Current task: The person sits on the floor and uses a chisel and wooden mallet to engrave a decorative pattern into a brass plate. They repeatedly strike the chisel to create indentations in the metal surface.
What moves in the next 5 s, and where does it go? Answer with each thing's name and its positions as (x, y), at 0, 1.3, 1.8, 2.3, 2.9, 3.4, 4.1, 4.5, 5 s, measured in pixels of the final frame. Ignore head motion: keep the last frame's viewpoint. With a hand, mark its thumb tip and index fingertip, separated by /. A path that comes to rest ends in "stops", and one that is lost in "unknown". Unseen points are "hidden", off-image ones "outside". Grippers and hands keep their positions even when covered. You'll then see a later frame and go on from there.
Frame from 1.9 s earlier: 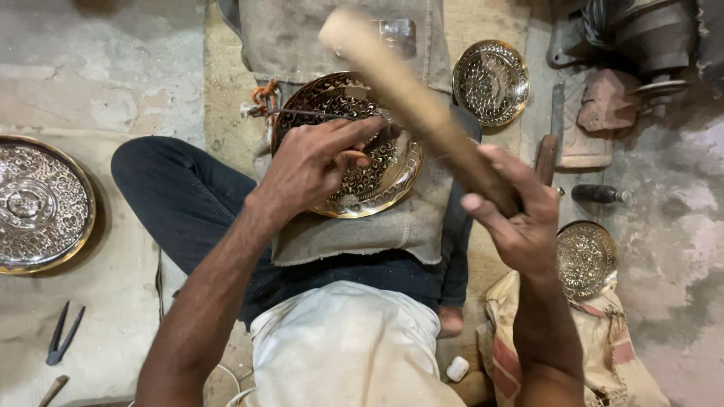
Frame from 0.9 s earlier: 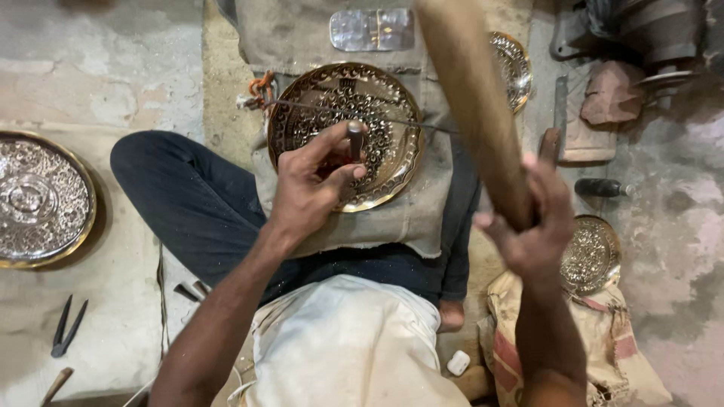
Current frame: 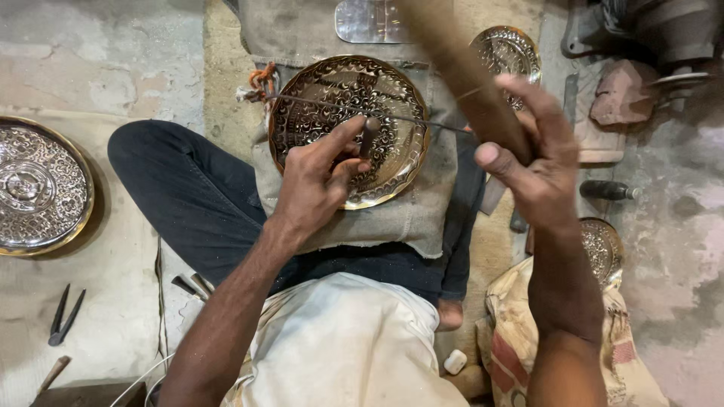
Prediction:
wooden mallet stick: (464, 74) (419, 84) (415, 104) (420, 104) (415, 127) (487, 59) (422, 74) (447, 66) (529, 60)
left hand: (348, 161)/(363, 116) (359, 156)/(375, 114) (368, 160)/(376, 113) (372, 161)/(379, 115) (353, 162)/(378, 133) (351, 159)/(366, 113) (357, 159)/(370, 116) (358, 162)/(373, 117) (368, 160)/(379, 110)
right hand: (469, 153)/(485, 98) (483, 171)/(513, 117) (469, 182)/(485, 125) (468, 180)/(485, 125) (468, 198)/(481, 140) (498, 153)/(522, 94) (481, 176)/(492, 112) (482, 175)/(494, 120) (506, 159)/(533, 98)

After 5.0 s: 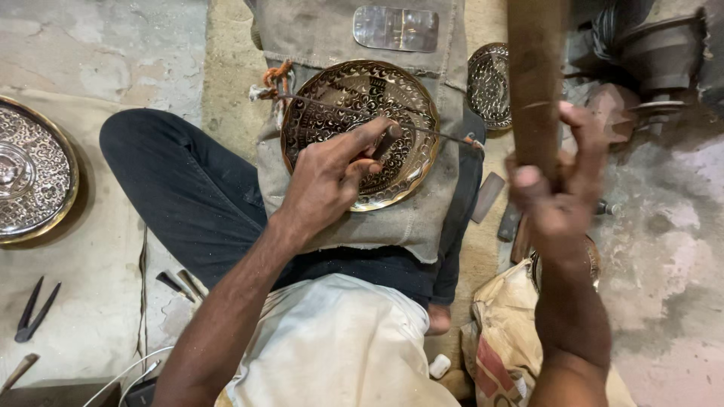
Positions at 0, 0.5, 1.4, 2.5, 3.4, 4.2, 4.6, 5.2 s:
wooden mallet stick: (535, 79) (467, 84) (460, 78) (401, 117) (445, 87) (498, 88) (422, 115) (441, 84)
small steel chisel: (386, 141) (374, 135) (392, 139) (375, 144) (384, 135) (387, 136) (358, 123) (372, 135)
left hand: (371, 164)/(386, 116) (363, 149)/(377, 109) (374, 161)/(391, 123) (354, 153)/(378, 126) (347, 158)/(380, 114) (352, 155)/(386, 114) (353, 139)/(364, 108) (346, 153)/(370, 114)
right hand: (507, 171)/(536, 115) (498, 185)/(530, 128) (487, 186)/(505, 139) (476, 174)/(489, 135) (489, 181)/(518, 126) (476, 192)/(494, 142) (477, 204)/(506, 149) (474, 176)/(515, 118)

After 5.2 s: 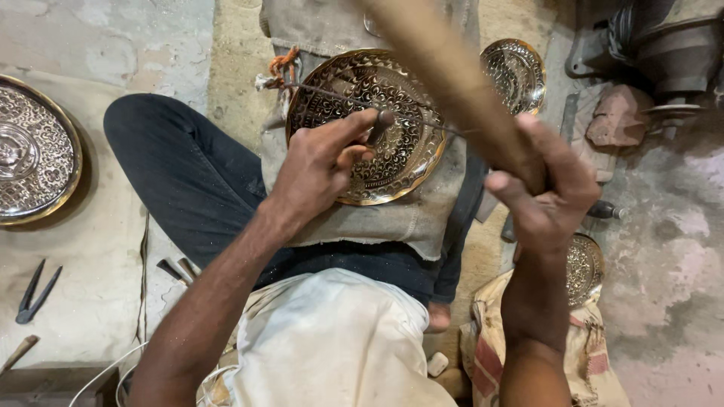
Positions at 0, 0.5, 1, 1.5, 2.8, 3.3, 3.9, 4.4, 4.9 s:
wooden mallet stick: (452, 77) (446, 81) (425, 88) (452, 80) (449, 75) (489, 108) (439, 103) (448, 111) (478, 111)
small steel chisel: (379, 128) (384, 126) (385, 129) (386, 128) (352, 132) (309, 209) (199, 405) (315, 155) (329, 138)
left hand: (352, 145)/(379, 107) (351, 149)/(378, 109) (351, 147)/(384, 109) (344, 149)/(385, 109) (373, 158)/(370, 127) unknown
right hand: (483, 173)/(528, 115) (486, 174)/(522, 113) (473, 179)/(508, 121) (479, 180)/(508, 127) (480, 182)/(511, 134) (421, 175)/(453, 150) (410, 165)/(437, 150) (414, 169)/(442, 150) (424, 155)/(450, 140)

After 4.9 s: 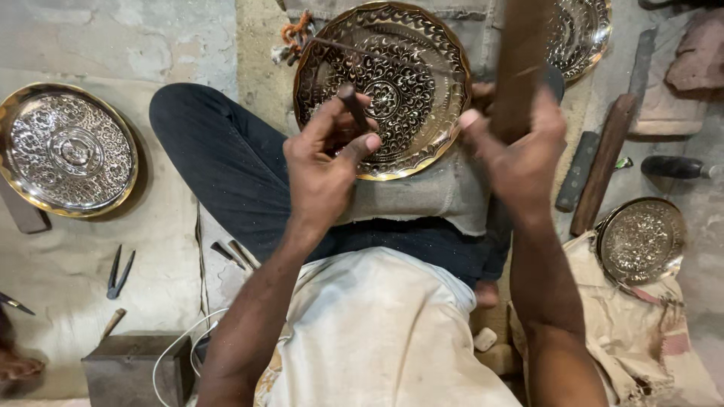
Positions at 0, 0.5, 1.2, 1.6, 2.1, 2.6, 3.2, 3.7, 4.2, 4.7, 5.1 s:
wooden mallet stick: (520, 59) (446, 53) (398, 64) (418, 42) (419, 46) (411, 54) (458, 36) (425, 56) (420, 66) (453, 51) (407, 104)
small steel chisel: (354, 109) (374, 110) (379, 110) (384, 106) (383, 101) (385, 101) (390, 101) (389, 101) (388, 104) (390, 105) (382, 106)
left hand: (377, 134)/(364, 96) (375, 133)/(379, 90) (375, 130)/(382, 85) (369, 130)/(382, 84) (374, 127)/(381, 79) (374, 124)/(385, 78) (370, 125)/(387, 75) (371, 126)/(389, 79) (372, 125)/(389, 76) (369, 130)/(391, 89) (361, 136)/(389, 117)
right hand: (460, 117)/(488, 97) (470, 143)/(504, 71) (471, 146)/(490, 62) (482, 123)/(499, 41) (496, 121)/(504, 49) (481, 133)/(486, 62) (503, 123)/(526, 49) (499, 139)/(510, 72) (491, 153)/(507, 82) (495, 155)/(512, 82) (490, 178)/(494, 115)

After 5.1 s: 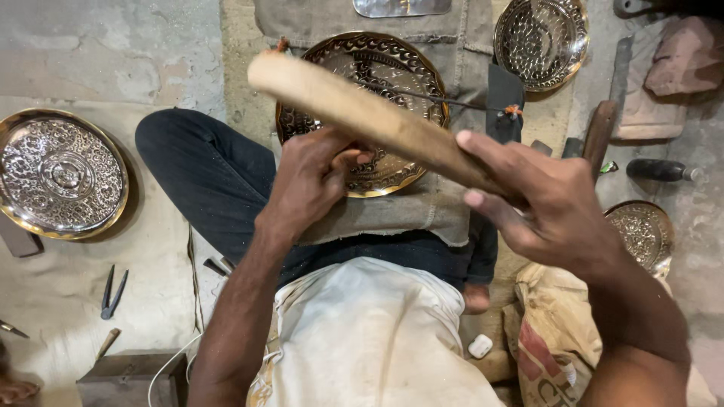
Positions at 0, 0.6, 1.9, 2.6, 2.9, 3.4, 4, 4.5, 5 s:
wooden mallet stick: (385, 124) (450, 64) (363, 79) (345, 46) (374, 100) (364, 95) (351, 53) (357, 74) (369, 84)
small steel chisel: (363, 125) (353, 127) (338, 119) (337, 115) (338, 114) (341, 113) (343, 112) (347, 115) (349, 118)
left hand: (345, 154)/(370, 135) (344, 149)/(356, 111) (355, 133)/(339, 91) (355, 133)/(339, 97) (348, 125)/(347, 104) (347, 128)/(350, 102) (348, 127)/(350, 92) (343, 129)/(344, 83) (341, 129)/(359, 97)
right hand: (468, 193)/(468, 134) (471, 149)/(493, 74) (460, 159)/(482, 86) (447, 149)/(451, 70) (452, 146)/(456, 84) (446, 140)/(448, 73) (448, 137)/(459, 60) (442, 149)/(439, 89) (444, 150)/(445, 81)

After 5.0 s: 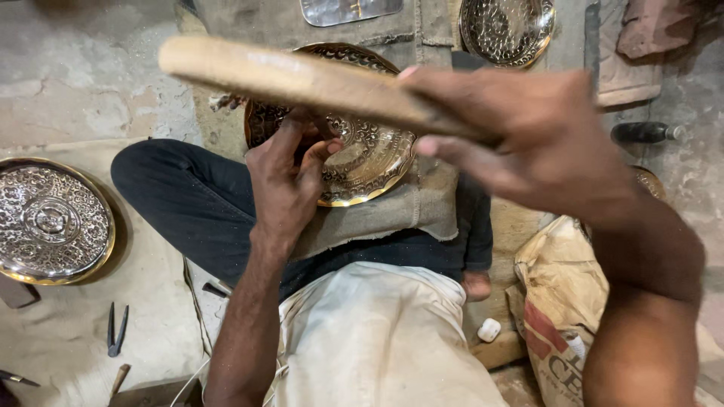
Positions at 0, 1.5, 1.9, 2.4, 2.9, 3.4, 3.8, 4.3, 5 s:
wooden mallet stick: (330, 90) (335, 112) (418, 68) (421, 68) (338, 86) (427, 59) (375, 82) (404, 67) (409, 107)
small steel chisel: (321, 125) (329, 144) (331, 134) (337, 133) (356, 136) (365, 132) (367, 132) (369, 129) (364, 136)
left hand: (315, 137)/(327, 103) (321, 153)/(326, 127) (325, 153)/(329, 114) (325, 155)/(335, 111) (346, 159)/(350, 108) (356, 157)/(359, 110) (365, 155)/(359, 105) (361, 156)/(359, 111) (363, 146)/(371, 118)
right hand: (416, 146)/(405, 78) (433, 166)/(425, 101) (443, 159)/(457, 77) (445, 158)/(453, 78) (446, 162)/(463, 93) (462, 146)/(473, 84) (450, 148)/(459, 84) (465, 162)/(473, 101) (475, 171)/(492, 107)

